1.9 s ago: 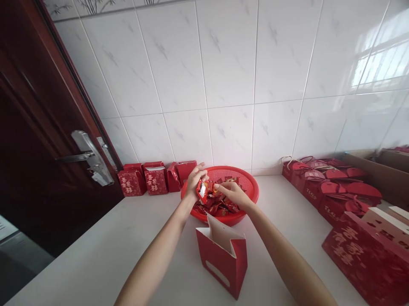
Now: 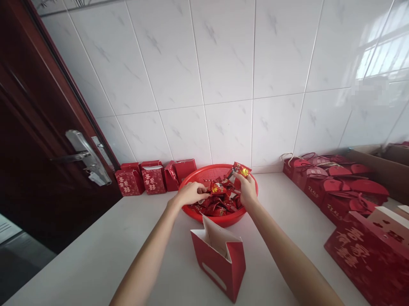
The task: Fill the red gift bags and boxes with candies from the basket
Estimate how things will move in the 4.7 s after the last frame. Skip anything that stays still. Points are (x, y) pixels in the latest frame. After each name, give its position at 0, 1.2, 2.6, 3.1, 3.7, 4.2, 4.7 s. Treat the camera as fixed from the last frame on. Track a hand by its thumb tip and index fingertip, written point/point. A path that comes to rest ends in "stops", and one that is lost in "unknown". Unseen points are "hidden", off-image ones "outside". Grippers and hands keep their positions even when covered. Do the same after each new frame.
handful of red wrapped candies: (240, 173) (221, 182) (226, 178) (229, 177) (234, 174) stops
left hand: (212, 194)/(210, 193) (208, 185)/(212, 179) (202, 177)/(202, 173) (195, 186)/(199, 180) (198, 182)/(202, 175) (198, 205)/(202, 200) (199, 206)/(205, 199)
right hand: (235, 173)/(237, 174) (222, 180)/(222, 179) (218, 183)/(222, 179) (222, 179)/(224, 177) (226, 175)/(229, 173) stops

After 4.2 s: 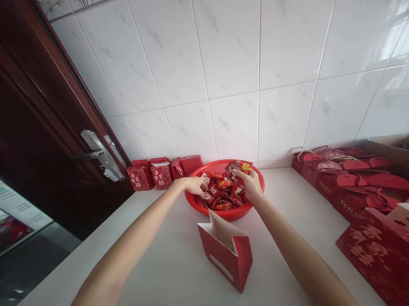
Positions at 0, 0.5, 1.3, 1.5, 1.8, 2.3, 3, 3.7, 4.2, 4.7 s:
red gift bag with window: (225, 252) (225, 252) (225, 252) (225, 252) (225, 252) (225, 252) (225, 252) (227, 254) (229, 246) (231, 242)
handful of red wrapped candies: (240, 169) (240, 168) (239, 169) (239, 169) (238, 169) (236, 171) (232, 162) (237, 179) (225, 197) (228, 193)
left hand: (204, 199)/(208, 195) (205, 201)/(211, 193) (212, 184)/(211, 179) (212, 180)/(208, 184) (214, 182)/(212, 178) (212, 179)/(211, 171) (208, 178)/(213, 177) (216, 224)/(222, 224) (225, 233)/(230, 215) (224, 231)/(224, 208)
right hand: (232, 169)/(236, 168) (232, 170)/(235, 168) (231, 170)/(234, 169) (231, 171)/(235, 169) (230, 172)/(233, 170) (229, 171)/(231, 170) (228, 168)/(227, 161) (235, 197)/(229, 177) (229, 215)/(226, 207) (227, 199)/(234, 198)

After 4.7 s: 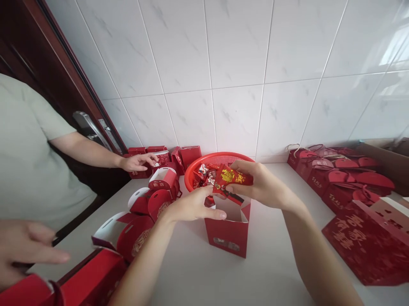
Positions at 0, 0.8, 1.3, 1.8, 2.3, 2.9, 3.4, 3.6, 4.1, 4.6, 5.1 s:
red gift bag with window: (228, 228) (230, 222) (226, 209) (227, 193) (226, 195) (226, 204) (229, 205) (233, 206) (286, 201) (350, 250) (374, 261)
left hand: (224, 216)/(224, 197) (228, 205)/(228, 202) (221, 187)/(224, 181) (209, 177)/(203, 154) (210, 177)/(213, 162) (214, 178)/(211, 175) (212, 177)/(212, 168) (215, 179)/(214, 172) (218, 182)/(216, 169) (222, 188)/(221, 182) (223, 189)/(223, 185)
right hand: (230, 187)/(237, 186) (235, 196)/(230, 192) (238, 182)/(238, 155) (235, 168)/(247, 180) (233, 171)/(246, 179) (233, 166)/(233, 175) (236, 172)/(232, 174) (239, 178)/(236, 178) (297, 177)/(297, 178) (373, 236)/(375, 237) (292, 251)/(287, 235)

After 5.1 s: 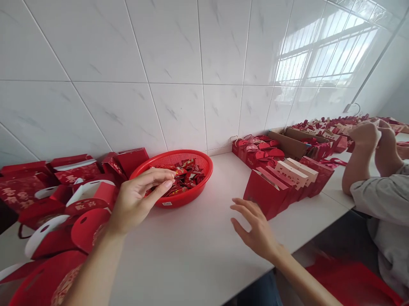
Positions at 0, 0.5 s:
right hand: (238, 215)/(234, 205) (249, 204)/(246, 196)

